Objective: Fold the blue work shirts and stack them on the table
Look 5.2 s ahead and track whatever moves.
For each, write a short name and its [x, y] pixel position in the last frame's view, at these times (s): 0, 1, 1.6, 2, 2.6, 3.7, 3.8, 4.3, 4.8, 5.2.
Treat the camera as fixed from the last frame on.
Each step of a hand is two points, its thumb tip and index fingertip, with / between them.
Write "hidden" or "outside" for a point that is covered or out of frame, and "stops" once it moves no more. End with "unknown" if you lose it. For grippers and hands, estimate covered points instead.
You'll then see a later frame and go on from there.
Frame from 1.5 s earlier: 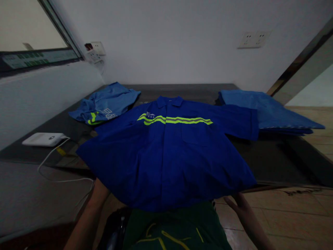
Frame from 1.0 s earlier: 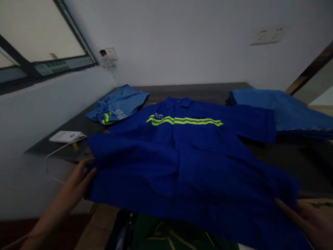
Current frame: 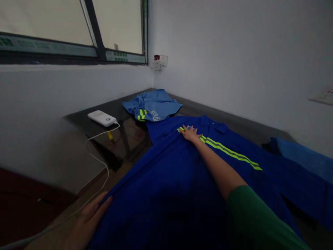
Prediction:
left hand: [109, 199]/[110, 196] [158, 128]/[154, 125] [161, 92]/[160, 89] [156, 107]/[158, 101] [169, 111]/[167, 111] [161, 133]/[162, 135] [164, 132]/[164, 134] [162, 128]/[162, 128] [161, 128]/[158, 132] [158, 129]/[157, 128]
right hand: [180, 129]/[185, 125] [196, 161]/[196, 151] unknown

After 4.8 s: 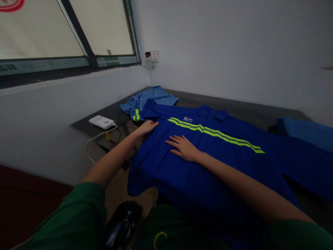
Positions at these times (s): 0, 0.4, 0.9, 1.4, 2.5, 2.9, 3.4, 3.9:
left hand: [157, 124]/[155, 128] [154, 125]/[154, 125] [148, 132]/[148, 134] [136, 153]/[134, 155] unknown
right hand: [171, 151]/[166, 141] [171, 151]/[166, 142] [171, 152]/[166, 141] [171, 191]/[166, 167] unknown

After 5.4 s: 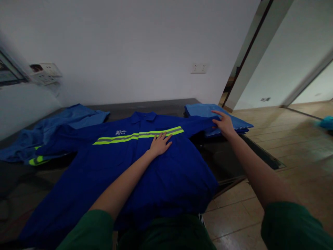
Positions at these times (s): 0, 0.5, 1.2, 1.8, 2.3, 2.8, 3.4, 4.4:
dark blue work shirt with reflective stripe: [136, 163] [136, 165] [132, 166] [135, 163] [135, 160] [136, 162] [137, 161] [131, 169]
left hand: [172, 143]/[172, 135] [173, 142]/[172, 135] [188, 142]/[186, 135] [188, 142]/[187, 135] [180, 131]/[179, 127] [172, 123]/[171, 120] [169, 118]/[168, 116] [170, 113]/[170, 114]
right hand: [210, 121]/[211, 111] [213, 123]/[212, 118] [215, 203]/[209, 192] [213, 222]/[209, 219] [218, 129]/[217, 135] [204, 116]/[203, 115] [211, 112]/[206, 111] [192, 113]/[193, 114]

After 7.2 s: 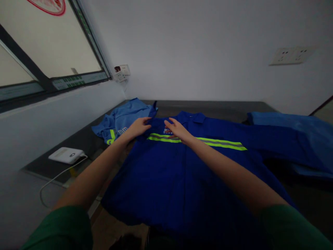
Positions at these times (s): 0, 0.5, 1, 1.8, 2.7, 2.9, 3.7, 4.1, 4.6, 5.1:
dark blue work shirt with reflective stripe: [185, 167] [187, 168] [187, 173] [202, 178] [205, 179] [205, 179] [204, 180] [205, 179] [204, 177] [206, 174]
left hand: [150, 126]/[152, 119] [109, 170]/[106, 170] [110, 215]/[109, 207] outside [140, 232]/[138, 226] [148, 227]/[148, 211] [145, 231]/[151, 217] [150, 231]/[152, 216] [153, 240]/[148, 228] [168, 220]/[181, 201]
right hand: [164, 124]/[165, 121] [171, 130]/[170, 121] [169, 132]/[170, 115] [208, 120]/[204, 111] [214, 130]/[212, 128] [198, 165]/[194, 166] [170, 167]/[171, 148] [170, 175]/[164, 160] [187, 155]/[184, 149] [186, 143]/[181, 141]

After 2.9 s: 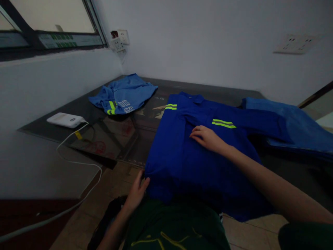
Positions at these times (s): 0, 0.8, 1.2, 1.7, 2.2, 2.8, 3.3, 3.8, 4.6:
dark blue work shirt with reflective stripe: [197, 149] [196, 150] [197, 149] [196, 149] [198, 149] [195, 150] [191, 146] [191, 150] [193, 148]
left hand: [149, 177]/[148, 169] [147, 177]/[150, 172] [150, 179]/[151, 173] [153, 184]/[150, 174] [166, 172]/[178, 159] [173, 134]/[177, 128] [175, 93]/[178, 94] [181, 94]/[178, 99] [182, 96]/[182, 96]
right hand: [194, 134]/[190, 136] [170, 134]/[171, 119] [170, 139]/[165, 127] [185, 126]/[182, 121] [184, 118]/[180, 116] [193, 124]/[184, 114] [205, 129]/[194, 121] [208, 125]/[198, 118] [202, 128]/[196, 122]

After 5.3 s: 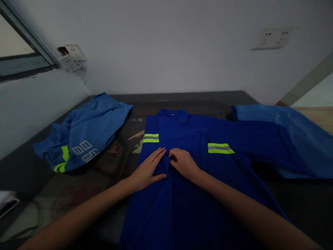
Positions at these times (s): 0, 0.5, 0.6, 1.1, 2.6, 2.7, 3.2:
left hand: [164, 176]/[167, 152] [170, 164]/[172, 161] [170, 161]/[171, 160] [173, 161]/[172, 160] [167, 154]/[168, 156] [166, 153]/[168, 155] [167, 170]/[169, 161]
right hand: [172, 158]/[169, 160] [178, 167]/[174, 167] [176, 167]/[172, 168] [185, 176]/[175, 169] [169, 159]/[173, 161] stops

